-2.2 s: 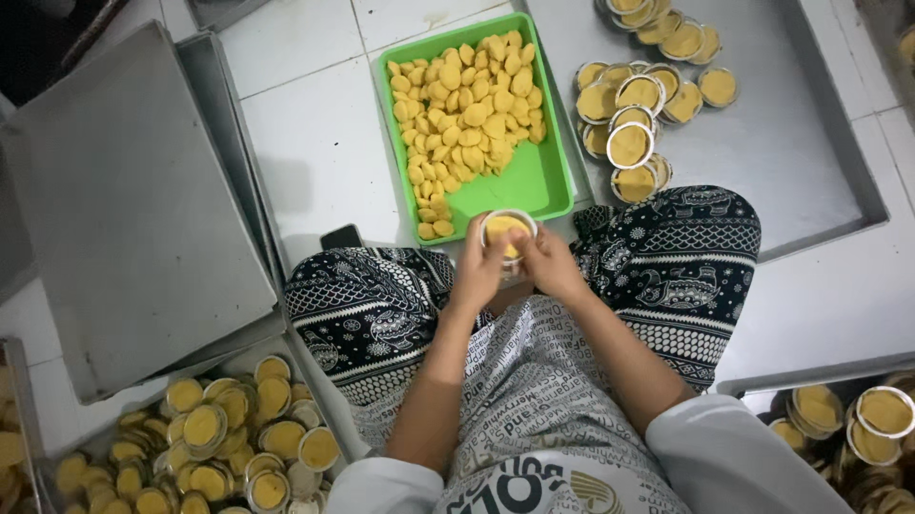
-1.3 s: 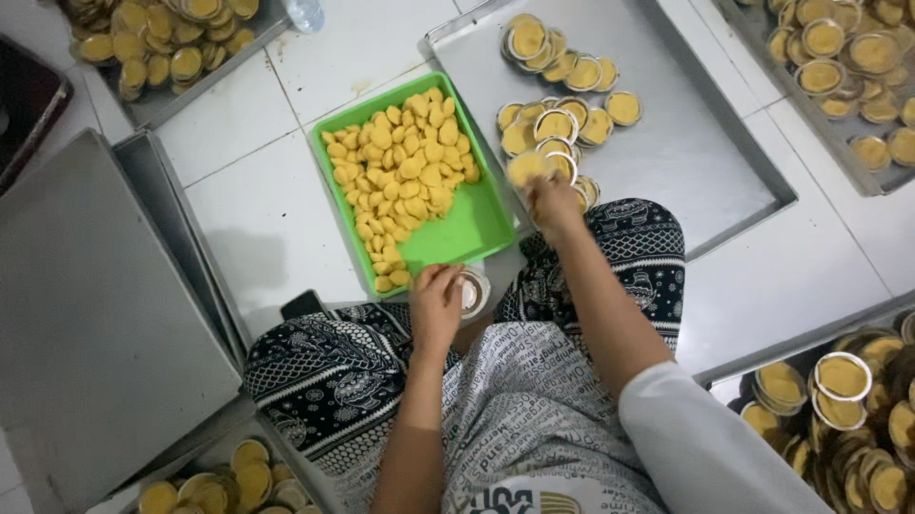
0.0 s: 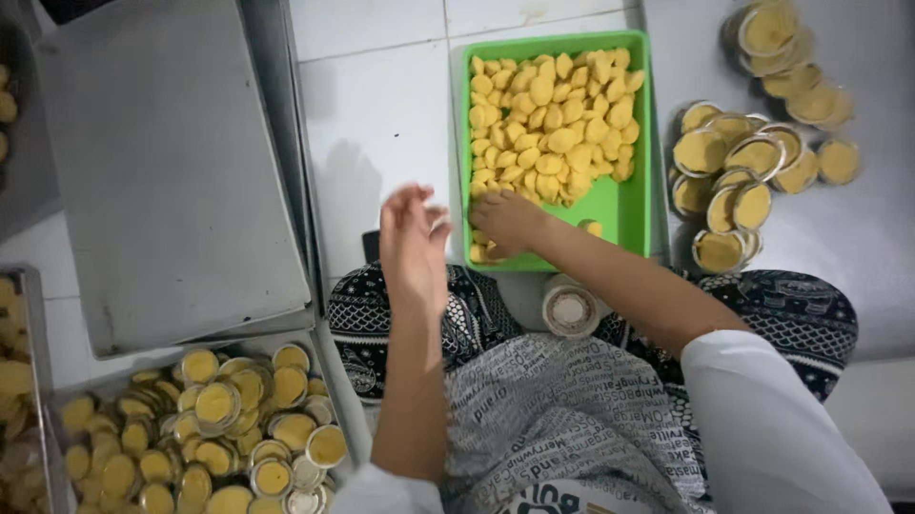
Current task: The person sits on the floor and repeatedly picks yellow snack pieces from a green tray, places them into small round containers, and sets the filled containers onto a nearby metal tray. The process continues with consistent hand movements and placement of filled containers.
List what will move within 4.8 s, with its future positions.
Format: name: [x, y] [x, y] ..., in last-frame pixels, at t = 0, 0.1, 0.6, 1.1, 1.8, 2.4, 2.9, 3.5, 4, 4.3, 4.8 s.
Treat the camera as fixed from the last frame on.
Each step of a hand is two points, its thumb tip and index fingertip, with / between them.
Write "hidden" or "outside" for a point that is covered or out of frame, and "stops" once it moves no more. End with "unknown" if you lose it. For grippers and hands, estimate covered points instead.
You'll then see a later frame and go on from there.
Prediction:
small round metal tart tin: [570, 310] [570, 310] [570, 310] [570, 310] [570, 310] [567, 301] [557, 254] [573, 273] [528, 240] [530, 240] [539, 250]
yellow dough piece: hidden hidden hidden hidden [607, 229] [648, 239] [562, 265] [574, 276] [529, 241] [531, 241] [538, 251]
left hand: [410, 200]/[417, 188] [407, 183]/[416, 169] [443, 181]/[450, 175] [458, 194]/[462, 189] [570, 306]/[584, 293] [562, 287]/[557, 278] [562, 259]/[539, 244] [574, 273]/[573, 252] [526, 240]/[513, 228] [526, 235]/[514, 223] [550, 245]/[537, 229]
right hand: [486, 259]/[475, 222] [486, 261]/[484, 228] [482, 260]/[493, 244] [502, 250]/[497, 235] [599, 239]/[608, 215] [646, 238]/[651, 240] [572, 273]/[560, 247] [587, 280]/[575, 256] [628, 204]/[631, 192] [606, 229]/[600, 234] [547, 262]/[545, 228]

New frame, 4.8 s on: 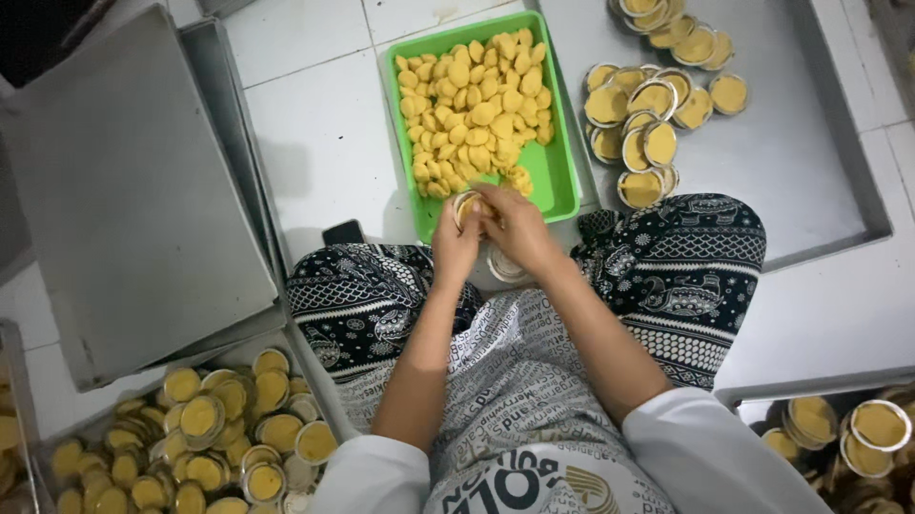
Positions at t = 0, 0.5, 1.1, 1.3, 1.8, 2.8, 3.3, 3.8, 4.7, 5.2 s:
small round metal tart tin: [473, 213] [481, 216] [498, 218] [510, 223] [618, 118] hidden hidden hidden hidden hidden
small round metal tart tin: [509, 260] [509, 260] [509, 260] [509, 260] [509, 260] [509, 260] [513, 253] [494, 215] [490, 217] [500, 220]
yellow dough piece: [472, 213] [481, 216] [498, 218] [510, 223] [618, 119] hidden hidden hidden hidden hidden
yellow dough piece: hidden hidden hidden hidden hidden hidden [513, 187] [534, 194] [488, 223] [499, 221]
left hand: [480, 203]/[469, 194] [477, 211]/[466, 201] [494, 210]/[485, 199] [509, 219]/[499, 197] [501, 210]/[492, 183] [523, 235]/[527, 219] [504, 236]/[510, 228] [478, 210]/[477, 218] [490, 214]/[487, 202] [496, 215]/[494, 196]
right hand: [482, 222]/[473, 189] [552, 195]/[553, 177] [523, 201]/[507, 212] [513, 211]/[505, 214] [627, 122]/[623, 127] [632, 106]/[654, 103] [508, 197]/[510, 176] [534, 191]/[531, 181] [500, 215]/[500, 224] [494, 227]/[501, 211]

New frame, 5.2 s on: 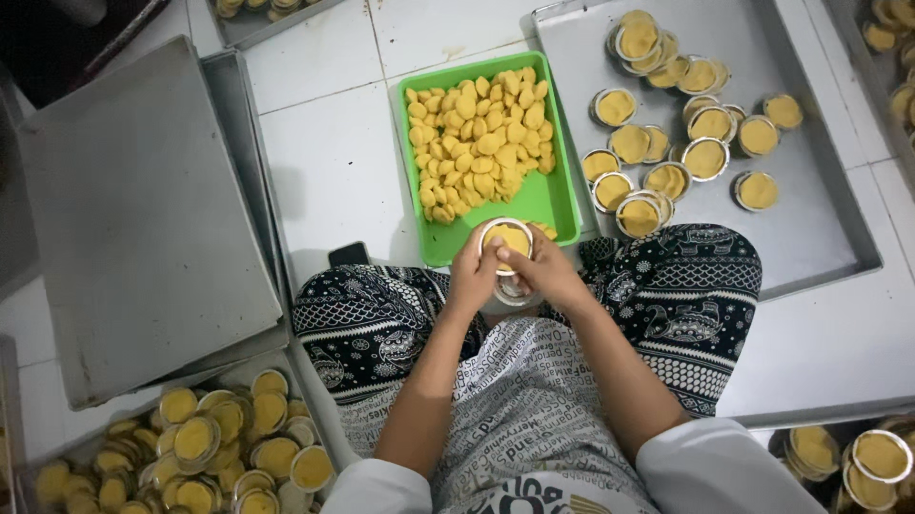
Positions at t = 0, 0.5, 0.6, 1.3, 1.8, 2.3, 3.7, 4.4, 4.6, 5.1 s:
small round metal tart tin: [505, 246] [525, 254] [519, 255] [645, 168] stops
small round metal tart tin: [515, 287] [515, 287] [515, 287] [515, 287] [515, 287] [516, 279] [511, 244] [522, 253] stops
yellow dough piece: [505, 246] [528, 253] [522, 255] [646, 167] stops
yellow dough piece: hidden hidden hidden [541, 228] [536, 220] [554, 233] [513, 247] [522, 254] stops
yellow dough piece: hidden hidden hidden hidden hidden hidden [565, 251] [535, 292] [545, 296] [545, 292]
left hand: [500, 240]/[498, 222] [512, 263]/[514, 230] [507, 242]/[517, 233] [507, 267]/[514, 253] [503, 268]/[501, 261] [501, 272]/[497, 264] [500, 247]/[494, 234] [502, 247]/[510, 231] [512, 252]/[516, 234] [509, 243]/[509, 230]
right hand: [498, 252]/[505, 237] [512, 239]/[508, 238] [516, 236]/[509, 247] [599, 184]/[606, 176] [527, 218]/[530, 216] [547, 249]/[558, 231] [571, 246]/[558, 231] [513, 256]/[512, 246] [528, 241]/[516, 257] [517, 256]/[519, 256]

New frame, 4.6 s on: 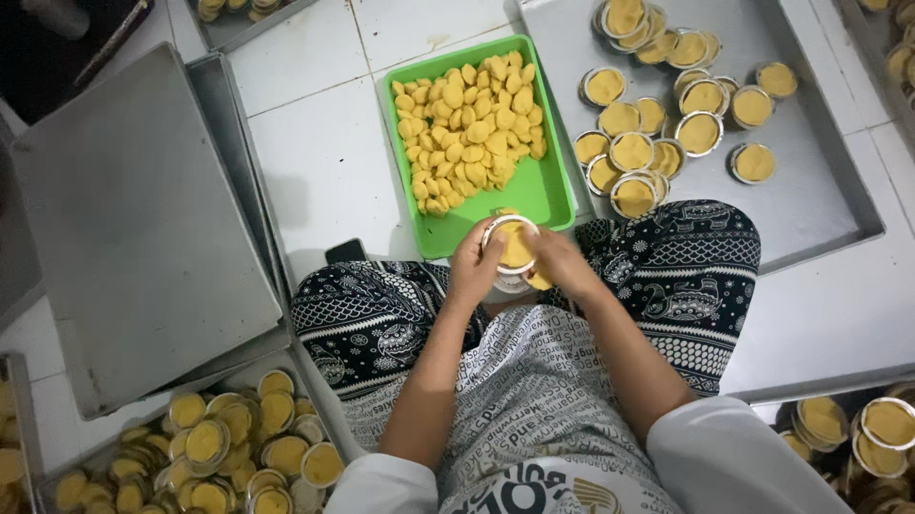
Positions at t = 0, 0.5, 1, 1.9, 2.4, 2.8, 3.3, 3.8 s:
small round metal tart tin: [510, 244] [511, 244] [521, 229] [522, 232] [526, 234] [527, 233] [526, 235] [516, 268]
small round metal tart tin: [512, 278] [512, 278] [512, 278] [512, 278] [512, 278] [512, 278] [512, 278] [496, 238]
yellow dough piece: [510, 244] [511, 244] [521, 229] [522, 232] [526, 234] [526, 233] [525, 235] [515, 268]
left hand: [502, 239]/[506, 221] [500, 230]/[499, 218] [493, 233]/[492, 218] [497, 238]/[495, 220] [503, 245]/[500, 222] [502, 249]/[498, 223] [504, 250]/[499, 223] [486, 243]/[487, 220]
right hand: [519, 227]/[508, 244] [508, 243]/[511, 243] [526, 224]/[517, 220] [524, 224]/[516, 221] [525, 228]/[515, 227] [526, 225]/[516, 225] [523, 228]/[516, 225] [517, 263]/[513, 256]

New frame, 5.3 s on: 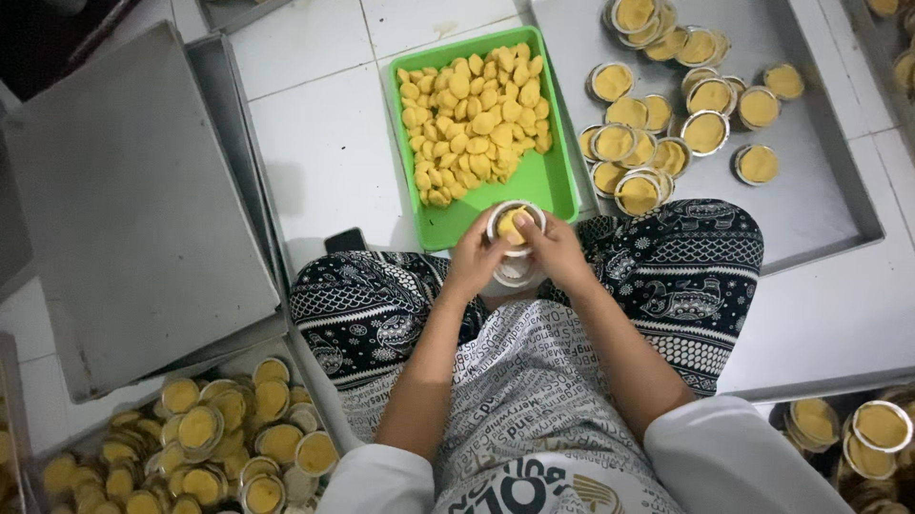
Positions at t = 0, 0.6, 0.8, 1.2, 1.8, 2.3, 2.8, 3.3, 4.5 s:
small round metal tart tin: [516, 227] [514, 229] [525, 234] [522, 239] [581, 149] [650, 138] stops
small round metal tart tin: [515, 267] [515, 267] [515, 267] [515, 267] [515, 267] [519, 257] [494, 217] [498, 220] [544, 185]
yellow dough piece: [515, 226] [514, 229] [526, 234] [522, 239] [581, 149] [650, 138] stops
yellow dough piece: hidden hidden hidden [514, 207] [514, 207] [510, 206] [528, 194] [501, 221] [545, 184]
left hand: [518, 234]/[512, 208] [518, 232]/[504, 213] [522, 248]/[522, 218] [508, 227]/[514, 221] [512, 220]/[510, 224] [504, 250]/[507, 239] [479, 214]/[477, 218] [492, 219]/[489, 214] [501, 226]/[491, 243]
right hand: [511, 221]/[510, 216] [531, 209]/[510, 214] [512, 227]/[519, 222] [533, 209]/[517, 222] [592, 178]/[600, 172] [500, 216]/[495, 198] [522, 203]/[520, 183] [512, 212]/[508, 211] [562, 169]/[559, 187]

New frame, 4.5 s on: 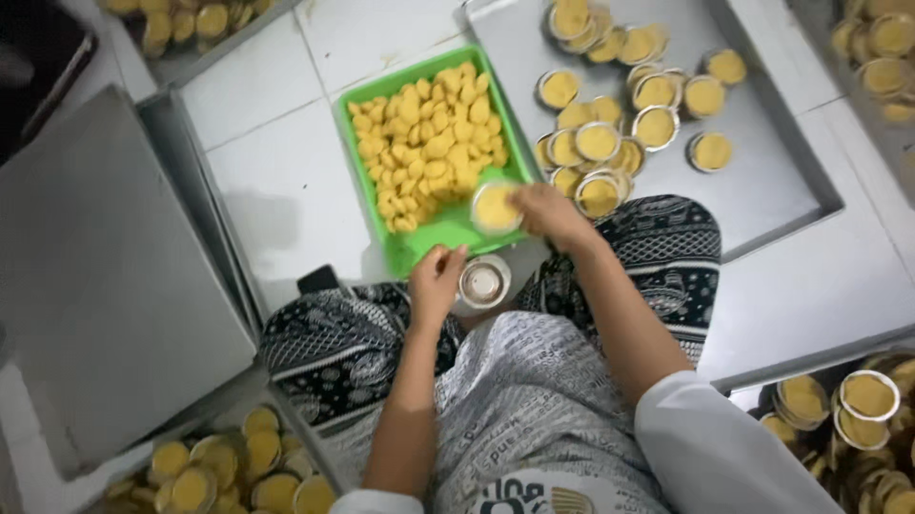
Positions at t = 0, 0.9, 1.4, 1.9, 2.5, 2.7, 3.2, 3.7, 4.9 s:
small round metal tart tin: [496, 207] [570, 128] stops
small round metal tart tin: [483, 281] [479, 268] [458, 251] [462, 256] [469, 258] [466, 258] [470, 265] [470, 263] [644, 87]
small round metal tart tin: hidden [482, 291] [482, 291] [482, 291] [482, 291] [482, 291] [482, 291] [482, 291] [458, 232]
yellow dough piece: [496, 207] [570, 128] stops
yellow dough piece: hidden [503, 227] [472, 258] [458, 258] [470, 259] [467, 260] [471, 265] [469, 264] [644, 87]
left hand: [463, 251]/[457, 269] [462, 263]/[457, 264] [455, 249]/[445, 250] [444, 248]/[454, 243] [470, 258]/[456, 245] [465, 253]/[457, 241] [470, 256]/[469, 243] [450, 246]/[454, 223] [445, 233]/[440, 243]
right hand: [514, 187]/[515, 205] [497, 232]/[508, 218] [467, 266]/[461, 246] [460, 266]/[456, 249] [516, 235]/[511, 220] [505, 246]/[492, 240] [480, 239]/[471, 265] [461, 263]/[465, 271] [472, 141]/[460, 115]

